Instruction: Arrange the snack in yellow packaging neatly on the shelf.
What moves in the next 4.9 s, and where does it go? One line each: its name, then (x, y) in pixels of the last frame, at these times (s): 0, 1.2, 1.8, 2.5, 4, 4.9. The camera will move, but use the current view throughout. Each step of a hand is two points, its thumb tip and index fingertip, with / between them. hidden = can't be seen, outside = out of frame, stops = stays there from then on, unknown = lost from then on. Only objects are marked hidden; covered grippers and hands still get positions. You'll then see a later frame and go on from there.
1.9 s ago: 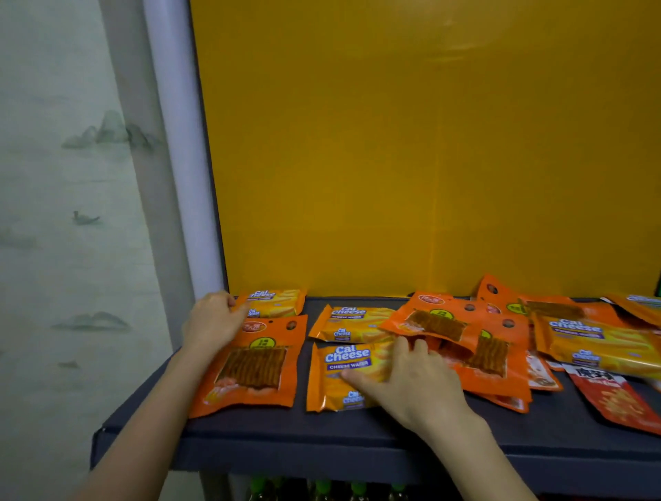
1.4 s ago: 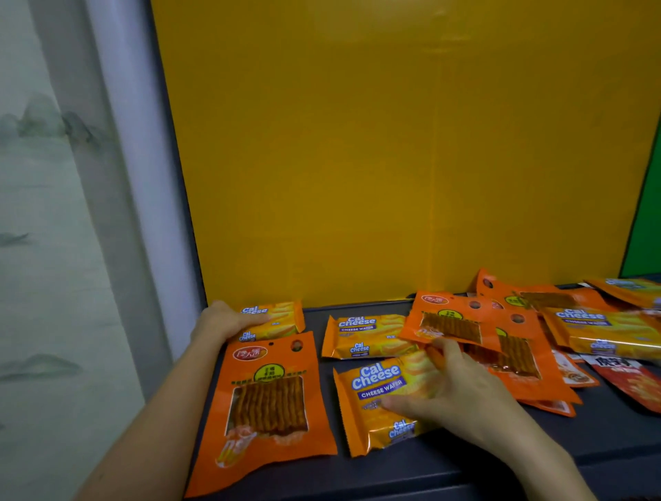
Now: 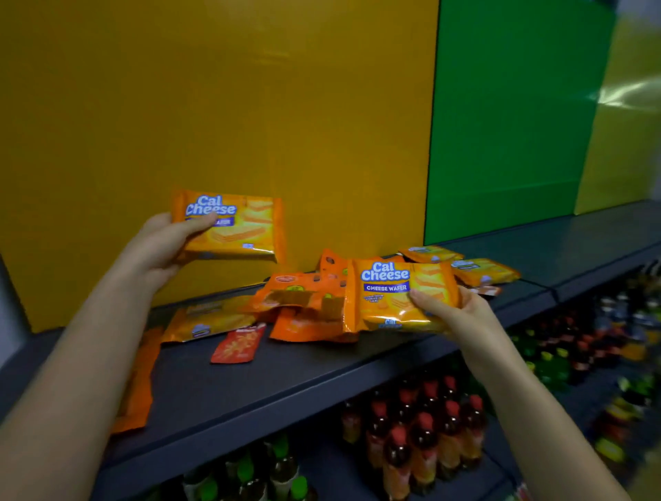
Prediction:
yellow Cal Cheese wafer pack: (227, 226) (521, 229) (483, 242) (480, 246) (480, 239) (480, 239)
yellow Cal Cheese wafer pack: (401, 296) (635, 239) (553, 246) (532, 256) (524, 246) (524, 246)
left hand: (218, 216)/(215, 218) (527, 223)/(523, 223) (486, 238)/(471, 244) (475, 240)/(458, 250) (463, 255)/(447, 268) (492, 263)/(461, 258)
right hand: (406, 295)/(415, 285) (639, 238)/(636, 235) (552, 246)/(548, 242) (536, 248)/(529, 249) (477, 233)/(466, 235) (441, 253)/(436, 250)

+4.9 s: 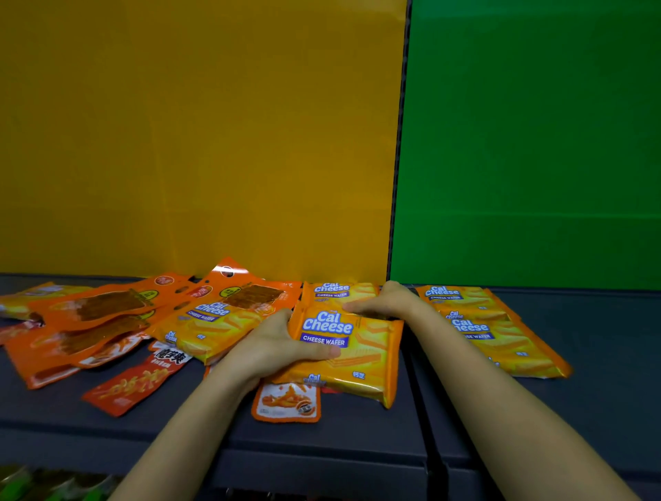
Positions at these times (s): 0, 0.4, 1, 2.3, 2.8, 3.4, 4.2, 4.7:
yellow Cal Cheese wafer pack: (343, 351) (323, 330) (348, 285) (507, 295) (621, 283) (585, 305) stops
yellow Cal Cheese wafer pack: (341, 294) (354, 276) (521, 329) (515, 403) stops
left hand: (345, 354)/(323, 324) (316, 329)/(309, 307) (345, 283)/(342, 276) (505, 282)/(484, 275) (620, 273)/(598, 273) (577, 292)/(535, 289) (607, 262)/(583, 260) outside
right hand: (343, 304)/(373, 297) (356, 290)/(362, 286) (553, 322)/(542, 313) outside outside outside outside outside/(660, 404)

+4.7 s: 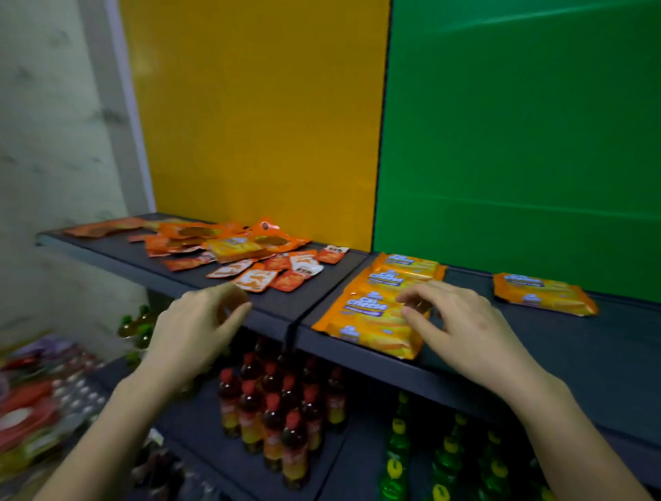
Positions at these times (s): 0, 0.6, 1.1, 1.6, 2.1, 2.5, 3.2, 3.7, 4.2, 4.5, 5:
yellow Cal Cheese wafer pack: (163, 223) (163, 223) (163, 223) (163, 223) (167, 224) (164, 225) (159, 208) (169, 182) (242, 242) (300, 305) (513, 374)
yellow Cal Cheese wafer pack: (236, 248) (236, 248) (236, 248) (236, 248) (235, 249) (240, 251) (234, 243) (251, 241) (288, 339) (368, 488) outside
left hand: (252, 303)/(246, 304) (51, 322)/(53, 323) (98, 260)/(101, 260) (128, 225)/(132, 226) (163, 215)/(153, 214) (164, 222)/(159, 223) (154, 204)/(153, 204) (157, 176)/(165, 170) (221, 229)/(223, 227) (271, 289)/(272, 281) (468, 343)/(474, 328)
right hand: (399, 304)/(393, 298) (165, 314)/(168, 307) (206, 252)/(218, 256) (212, 237)/(243, 248) (200, 234)/(250, 237) (207, 240)/(256, 232) (205, 235)/(234, 230) (217, 235)/(247, 233) (240, 327)/(282, 334) (297, 476)/(376, 500) outside

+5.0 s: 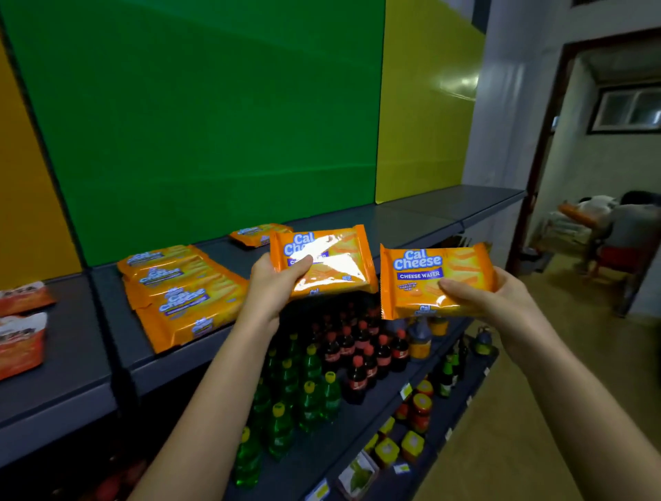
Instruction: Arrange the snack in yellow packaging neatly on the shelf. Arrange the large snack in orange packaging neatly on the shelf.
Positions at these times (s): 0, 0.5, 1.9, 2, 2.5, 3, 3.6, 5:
yellow Cal Cheese wafer pack: (323, 262) (324, 231) (292, 239) (292, 239) (286, 240) stops
yellow Cal Cheese wafer pack: (437, 280) (402, 228) (325, 253) stops
left hand: (310, 254)/(302, 247) (317, 230)/(310, 225) (279, 239)/(261, 252) (279, 239)/(261, 253) (267, 219)/(254, 227) (239, 255)/(227, 262) outside unknown
right hand: (440, 281)/(452, 268) (404, 230)/(409, 220) (331, 242)/(336, 240) (330, 242)/(337, 241) (346, 224)/(339, 221) (333, 232)/(323, 232) (232, 384)/(211, 390) outside

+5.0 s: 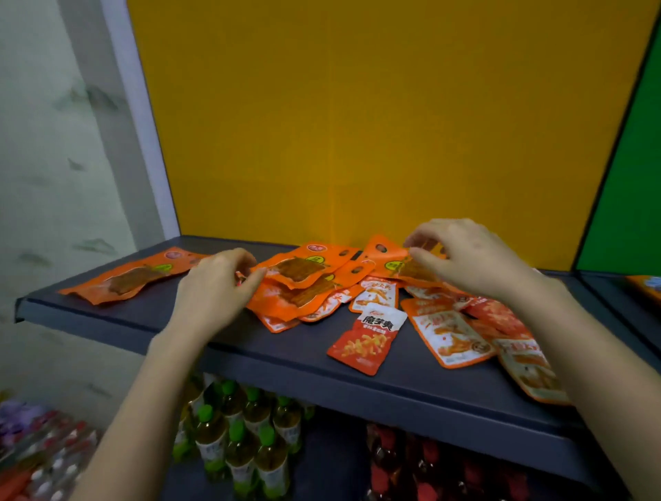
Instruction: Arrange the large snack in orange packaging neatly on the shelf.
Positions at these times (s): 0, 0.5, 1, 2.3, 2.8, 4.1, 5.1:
large orange spicy strip pouch: (299, 265) (303, 264) (301, 264) (464, 277) outside outside outside
large orange spicy strip pouch: (411, 268) (422, 269) (429, 269) outside hidden hidden outside
left hand: (265, 264)/(257, 262) (303, 268)/(272, 258) (299, 268)/(279, 255) (440, 270)/(448, 261) outside unknown
right hand: (407, 249)/(403, 247) (385, 272)/(424, 247) (394, 275)/(430, 250) outside unknown

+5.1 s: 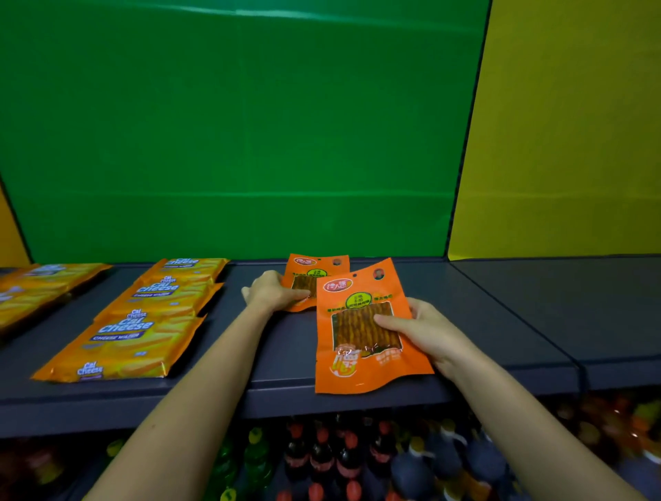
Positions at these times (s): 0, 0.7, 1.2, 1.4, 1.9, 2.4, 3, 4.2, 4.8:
large orange spicy strip pouch: (310, 280) (319, 265) (319, 265) (319, 265) (319, 265) hidden hidden hidden hidden
large orange spicy strip pouch: (365, 327) (326, 323) (324, 324) (324, 324) (324, 324) hidden hidden hidden hidden
left hand: (311, 286)/(294, 294) (273, 265)/(262, 263) (234, 291)/(225, 282) (168, 320)/(162, 309) outside unknown
right hand: (372, 318)/(371, 308) (336, 310)/(357, 296) (346, 303)/(364, 287) (318, 295)/(316, 284) outside outside outside outside outside

